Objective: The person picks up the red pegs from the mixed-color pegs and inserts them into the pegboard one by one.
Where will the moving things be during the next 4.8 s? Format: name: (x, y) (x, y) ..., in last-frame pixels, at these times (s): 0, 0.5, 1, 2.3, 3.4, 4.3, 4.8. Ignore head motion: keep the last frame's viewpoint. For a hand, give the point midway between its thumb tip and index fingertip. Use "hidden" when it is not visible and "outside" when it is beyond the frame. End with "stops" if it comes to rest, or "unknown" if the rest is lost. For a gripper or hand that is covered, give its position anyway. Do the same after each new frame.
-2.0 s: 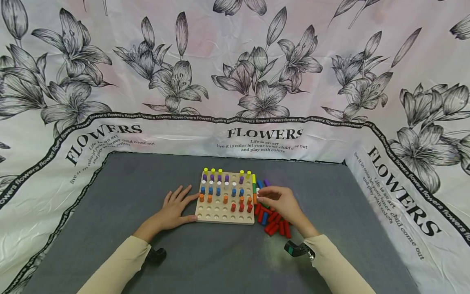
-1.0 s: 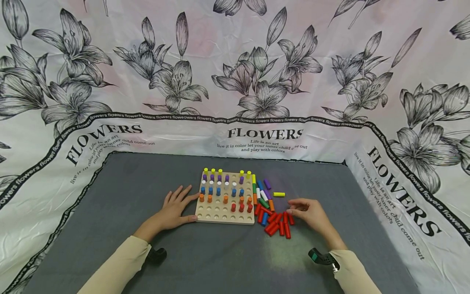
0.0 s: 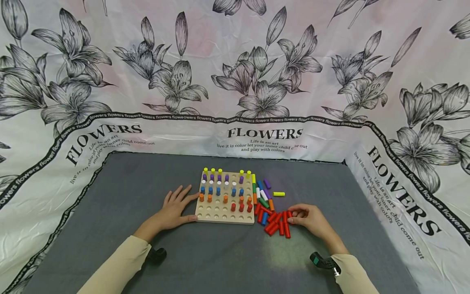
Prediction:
red peg: (290, 215) (290, 214) (291, 214) (282, 207) (264, 201) (253, 199) (246, 198)
right hand: (291, 215) (292, 214) (293, 213) (283, 207) (264, 203) (254, 199) (248, 198)

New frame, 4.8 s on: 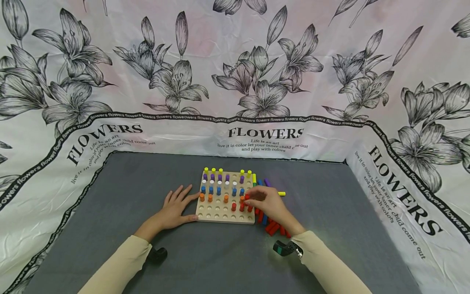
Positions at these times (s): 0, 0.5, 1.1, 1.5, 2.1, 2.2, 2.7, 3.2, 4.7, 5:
red peg: (247, 198) (240, 196) (234, 196) (230, 198) (227, 202) (227, 202) (227, 203) stops
right hand: (248, 198) (242, 196) (235, 197) (233, 199) (230, 202) stops

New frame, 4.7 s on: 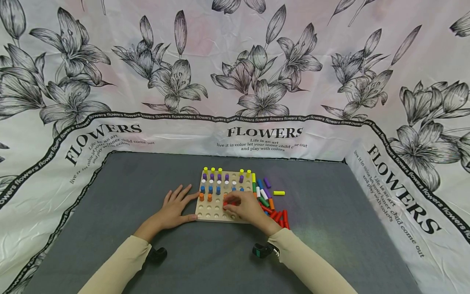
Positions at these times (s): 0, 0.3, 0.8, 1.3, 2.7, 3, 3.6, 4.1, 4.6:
right hand: (227, 204) (228, 203) (234, 199) (252, 195) (286, 208) stops

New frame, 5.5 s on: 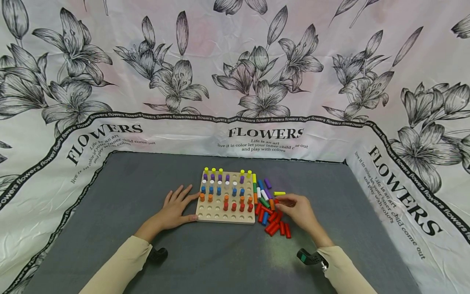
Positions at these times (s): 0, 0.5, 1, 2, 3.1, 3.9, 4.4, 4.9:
red peg: (276, 202) (269, 199) (261, 196) (248, 195) (233, 195) (222, 196) (220, 198) (218, 201)
right hand: (278, 202) (270, 199) (263, 196) (250, 195) (236, 195) (226, 196) (223, 198) (221, 201)

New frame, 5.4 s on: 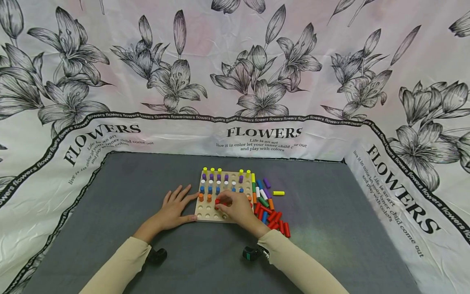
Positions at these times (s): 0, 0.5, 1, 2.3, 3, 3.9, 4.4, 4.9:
right hand: (220, 202) (219, 203) (219, 203) (239, 195) (271, 198) (287, 214) (289, 222) (288, 226)

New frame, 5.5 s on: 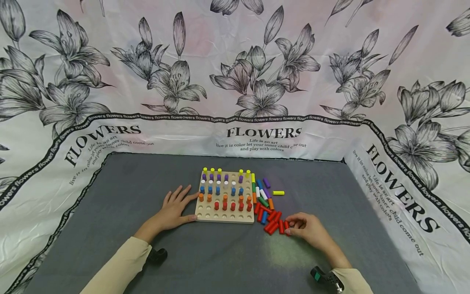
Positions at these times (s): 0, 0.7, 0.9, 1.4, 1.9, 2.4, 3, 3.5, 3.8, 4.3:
red peg: (286, 226) (288, 222) (288, 221) (287, 220) (288, 220) (282, 214) (270, 207) (255, 199) (248, 195) (234, 190)
right hand: (288, 225) (289, 221) (289, 221) (289, 220) (289, 220) (285, 215) (271, 207) (258, 200) (250, 196) (236, 191)

